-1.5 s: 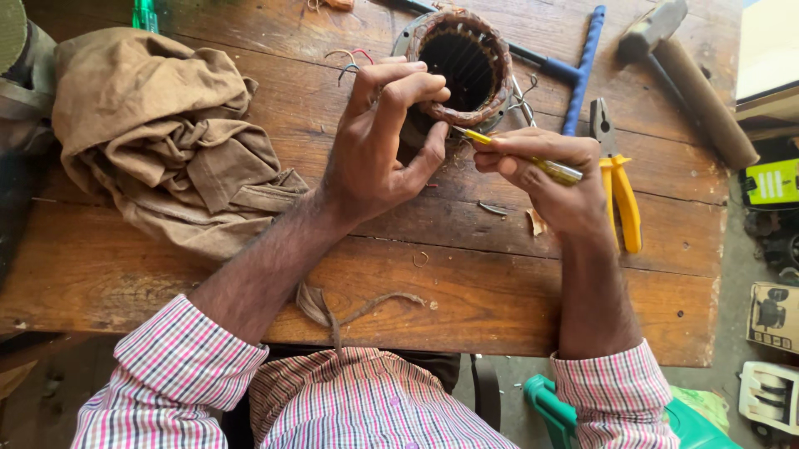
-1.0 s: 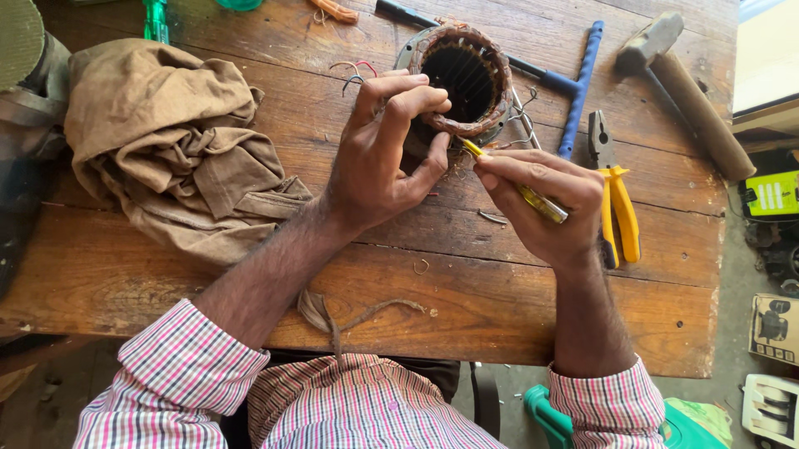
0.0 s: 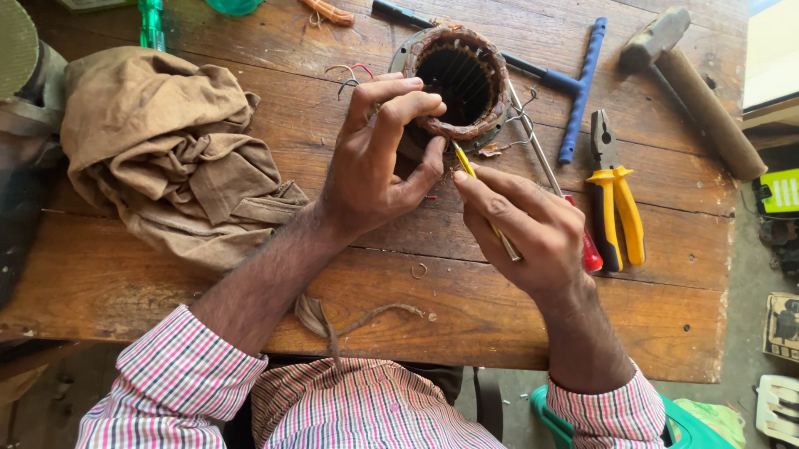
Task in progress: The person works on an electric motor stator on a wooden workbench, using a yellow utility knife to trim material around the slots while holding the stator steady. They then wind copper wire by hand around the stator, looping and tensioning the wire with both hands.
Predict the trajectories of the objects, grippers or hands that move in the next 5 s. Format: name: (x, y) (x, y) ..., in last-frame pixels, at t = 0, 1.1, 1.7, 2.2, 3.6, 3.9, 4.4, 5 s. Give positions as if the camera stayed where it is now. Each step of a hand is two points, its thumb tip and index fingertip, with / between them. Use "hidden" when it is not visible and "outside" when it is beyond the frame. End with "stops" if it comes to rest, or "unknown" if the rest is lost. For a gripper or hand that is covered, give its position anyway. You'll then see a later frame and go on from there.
yellow tester screwdriver: (487, 202) (522, 166) (498, 197) (491, 203) (511, 166) (513, 157) (515, 168) (486, 200)
right hand: (469, 203)/(464, 177) (510, 171)/(498, 154) (476, 190)/(472, 170) (469, 198)/(465, 176) (498, 175)/(489, 151) (509, 156)/(507, 141) (497, 173)/(503, 155) (461, 190)/(473, 176)

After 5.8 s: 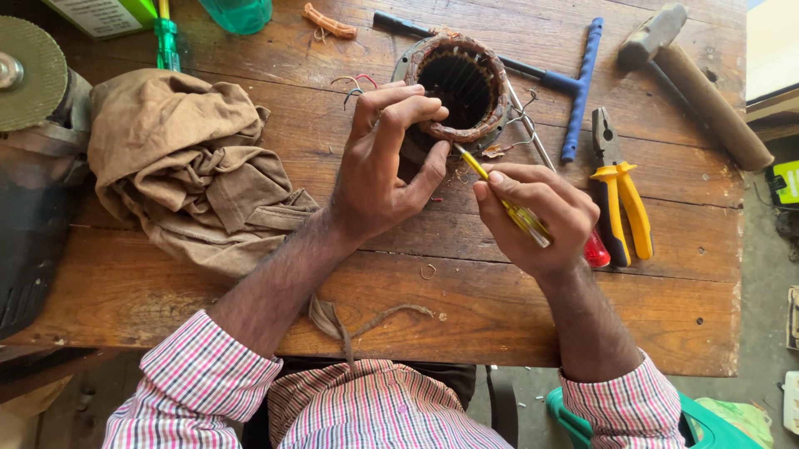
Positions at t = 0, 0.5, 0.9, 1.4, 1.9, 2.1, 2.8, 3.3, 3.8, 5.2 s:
yellow tester screwdriver: (503, 196) (496, 197) (510, 186) (494, 196) (500, 193) (507, 186) (508, 188) (503, 193) (517, 163) (511, 161)
right hand: (481, 184)/(494, 180) (473, 189)/(482, 178) (486, 175)/(497, 167) (465, 185)/(483, 181) (478, 187)/(488, 182) (487, 179)/(497, 170) (503, 171)/(502, 167) (494, 176)/(496, 171) (525, 149)/(509, 146) (541, 147)/(518, 145)

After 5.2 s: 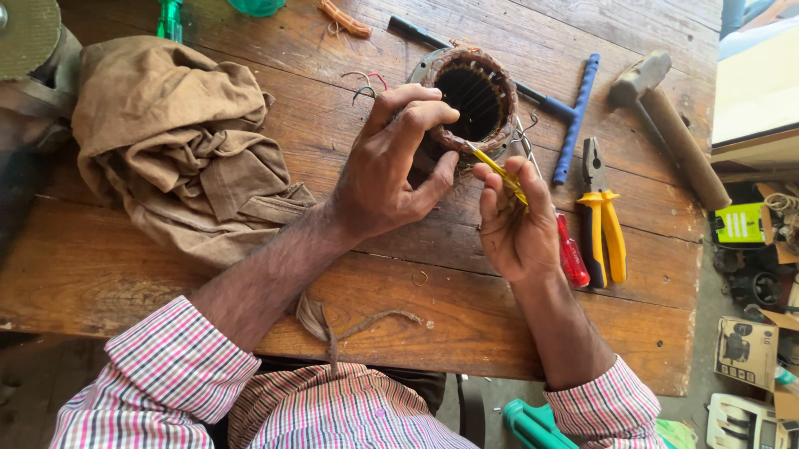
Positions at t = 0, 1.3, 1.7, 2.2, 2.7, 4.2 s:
yellow tester screwdriver: (504, 180) (478, 176) (538, 183) (497, 215) (482, 217) (487, 209)
left hand: (449, 156)/(448, 113) (439, 158)/(446, 122) (461, 151)/(460, 143) (455, 145)/(455, 143) (461, 142)/(457, 138) (462, 151)/(457, 149)
right hand: (534, 169)/(513, 165) (498, 165)/(459, 175) (548, 175)/(511, 177) (495, 198)/(490, 197) (477, 201)/(478, 197) (473, 192)/(479, 174)

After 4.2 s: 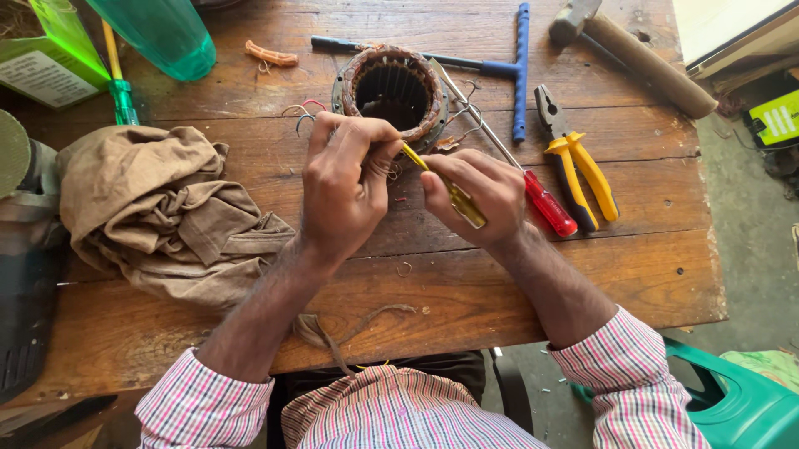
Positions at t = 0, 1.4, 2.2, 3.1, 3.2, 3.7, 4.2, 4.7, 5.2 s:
yellow tester screwdriver: (443, 185) (468, 160) (440, 227) (530, 248) (504, 232) (495, 157) (440, 184) (442, 252) (468, 164)
thin copper-coloured winding strand: (392, 166) (390, 155) (381, 192) (442, 204) (426, 208) (390, 153) (337, 174) (388, 195) (362, 176)
left hand: (397, 138)/(390, 138) (393, 131)/(388, 131) (369, 106)/(366, 106) (395, 155)/(400, 143) (385, 149)/(387, 139) (358, 141)/(352, 141) (275, 202)/(342, 144) (394, 169)/(378, 113) (306, 280)/(391, 124)
right hand: (425, 173)/(424, 154) (466, 148)/(445, 159) (426, 232)/(417, 249) (543, 237)/(519, 262) (518, 222)/(495, 248) (498, 144)/(484, 161) (435, 175)/(429, 164) (423, 245)/(429, 261) (464, 150)/(443, 159)

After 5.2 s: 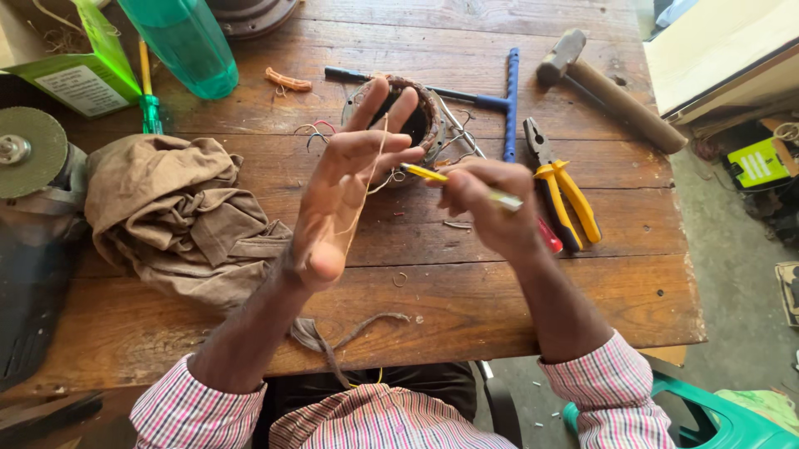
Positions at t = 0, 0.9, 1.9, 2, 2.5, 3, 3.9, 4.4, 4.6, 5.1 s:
yellow tester screwdriver: (462, 186) (471, 192) (466, 196) (481, 179) (450, 184) (434, 208) (452, 203) (439, 209) (443, 209) (465, 226)
thin copper-coloured winding strand: (368, 185) (360, 169) (329, 143) (324, 152) (372, 138) (356, 137) (368, 146) (366, 150) (365, 148) (370, 155)
left hand: (316, 270)/(395, 142) (355, 236)/(367, 110) (294, 133)/(307, 67) (261, 115)/(264, 49) (362, 134)/(367, 79) (376, 164)/(366, 143) (391, 156)/(373, 152) (389, 152)/(381, 152) (388, 151)/(380, 150) (386, 154)/(375, 155)
right hand: (458, 172)/(440, 180) (466, 189)/(455, 211) (459, 188)/(445, 208) (475, 168)/(453, 180) (431, 186)/(428, 169) (422, 203)/(422, 193) (441, 190)/(443, 181) (424, 199)/(424, 189) (430, 196)/(426, 190) (443, 200)/(439, 201)

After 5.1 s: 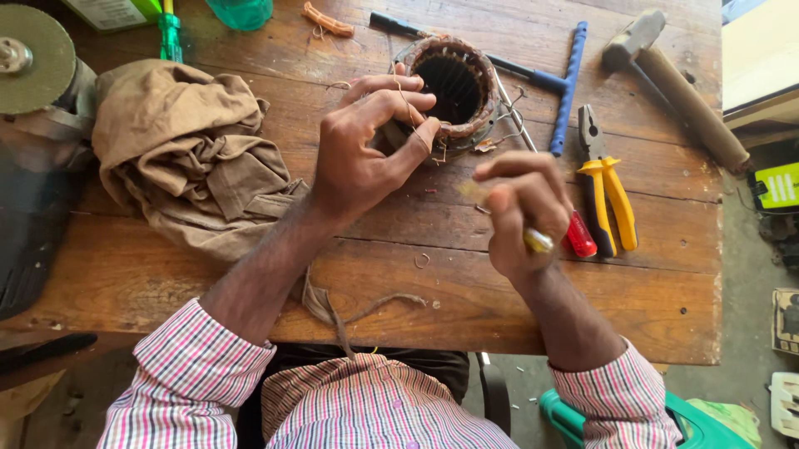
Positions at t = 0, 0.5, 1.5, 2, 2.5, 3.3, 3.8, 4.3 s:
yellow tester screwdriver: (509, 217) (507, 174) (538, 166) (539, 166) (551, 175) (531, 197) (525, 186) (525, 185)
thin copper-coloured winding strand: (415, 122) (440, 138) (440, 147) (466, 120) (444, 121) (460, 129) (464, 133) (464, 139)
left hand: (432, 124)/(421, 122) (431, 126)/(420, 123) (373, 87)/(358, 73) (435, 185)/(437, 166) (468, 151)/(473, 129) (473, 157)/(475, 138) (471, 159)/(468, 146) (471, 164)/(465, 150)
right hand: (489, 186)/(485, 186) (466, 164)/(480, 160) (552, 122)/(543, 125) (545, 120)/(533, 122) (516, 147)/(530, 121) (500, 162)/(507, 153) (488, 150)/(492, 137) (485, 158)/(492, 149)

